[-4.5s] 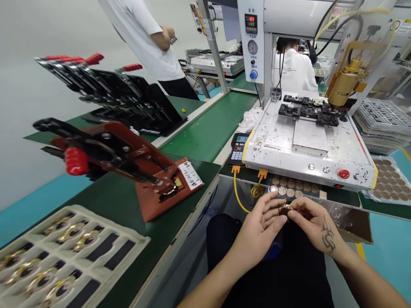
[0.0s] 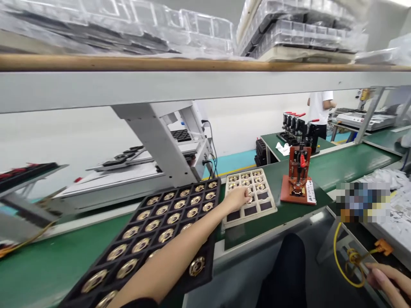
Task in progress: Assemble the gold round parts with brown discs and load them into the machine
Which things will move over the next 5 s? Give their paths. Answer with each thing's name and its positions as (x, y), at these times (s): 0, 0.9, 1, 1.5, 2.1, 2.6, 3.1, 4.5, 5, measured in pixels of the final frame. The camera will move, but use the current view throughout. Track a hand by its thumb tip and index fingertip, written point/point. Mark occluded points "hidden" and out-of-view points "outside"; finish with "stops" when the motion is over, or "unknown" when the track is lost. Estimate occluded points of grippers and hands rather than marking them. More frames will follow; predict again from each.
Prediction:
gold watch case: (249, 196) (290, 190) (329, 210) outside hidden outside outside outside outside
left hand: (250, 197)/(247, 198) (282, 190)/(283, 192) (318, 203)/(323, 207) outside outside outside outside outside outside

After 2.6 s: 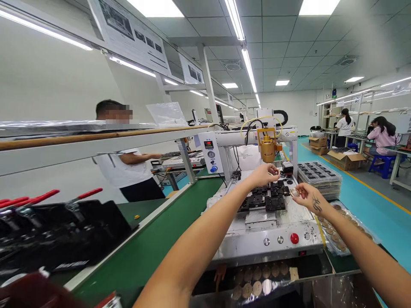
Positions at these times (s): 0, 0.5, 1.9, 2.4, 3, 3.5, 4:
gold watch case: (295, 193) (279, 190) (276, 180) stops
gold watch case: (273, 171) (237, 201) (259, 303) (261, 297) outside outside outside
brown disc: hidden hidden hidden hidden (268, 302) outside outside
left hand: (279, 178)/(278, 175) (243, 208)/(244, 200) outside/(268, 299) outside/(268, 297) outside/(251, 300) outside/(247, 307) outside
right hand: (293, 197)/(295, 192) (278, 192)/(280, 191) (273, 288)/(267, 284) outside (266, 297)/(275, 301) outside outside

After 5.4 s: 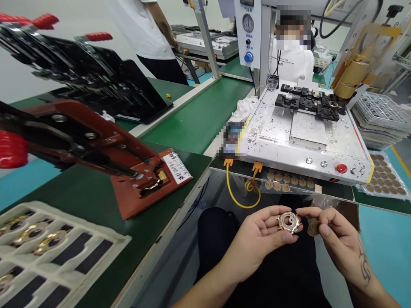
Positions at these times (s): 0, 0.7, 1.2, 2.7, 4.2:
gold watch case: (289, 222) (290, 225) (290, 225) (286, 221) (270, 212)
brown disc: (313, 227) (316, 229) (315, 229) (286, 222) (270, 212)
left hand: (297, 238)/(291, 212) (298, 241)/(293, 214) (300, 243)/(293, 214) (287, 222)/(290, 208) (270, 215)/(269, 216)
right hand: (321, 225)/(322, 232) (324, 228)/(324, 235) (322, 227)/(324, 234) (290, 217)/(295, 226) (272, 221)/(267, 201)

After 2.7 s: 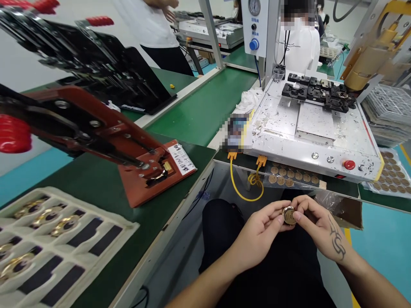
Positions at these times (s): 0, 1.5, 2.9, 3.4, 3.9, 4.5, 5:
gold watch case with brown disc: (156, 176) (156, 176) (130, 182) outside hidden hidden outside
gold watch case: (290, 216) (274, 206) (149, 170) (132, 181) (129, 187) stops
brown disc: (290, 216) (274, 206) hidden hidden hidden hidden hidden
red-handled toggle press lever: (13, 135) (13, 135) (13, 135) (13, 135) outside outside outside
left hand: (291, 217)/(294, 203) (274, 209)/(272, 210) (154, 182)/(151, 178) (6, 232)/(33, 212) unknown
right hand: (294, 212)/(299, 221) (276, 215)/(271, 195) (164, 169)/(164, 163) (133, 179)/(142, 173) unknown

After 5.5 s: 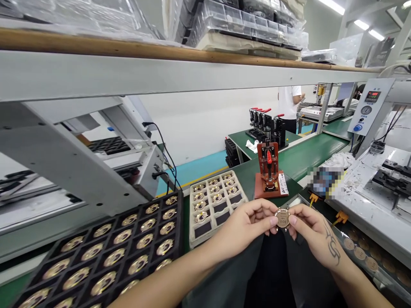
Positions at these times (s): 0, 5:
left hand: (283, 220)/(279, 216) (187, 209)/(181, 206)

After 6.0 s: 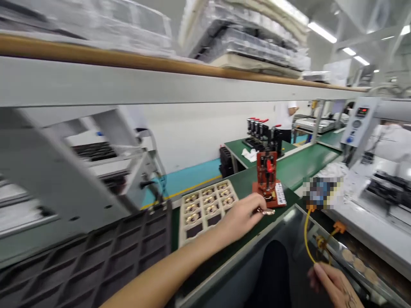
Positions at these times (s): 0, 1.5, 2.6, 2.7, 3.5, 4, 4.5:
gold watch case: hidden outside outside (399, 204) (366, 272) (369, 271) (377, 276)
gold watch case: (268, 211) outside outside outside stops
left hand: (261, 210)/(262, 214) outside outside (399, 212)/(399, 202) (363, 280)/(373, 277) (366, 281)/(375, 274) (392, 296)/(376, 270)

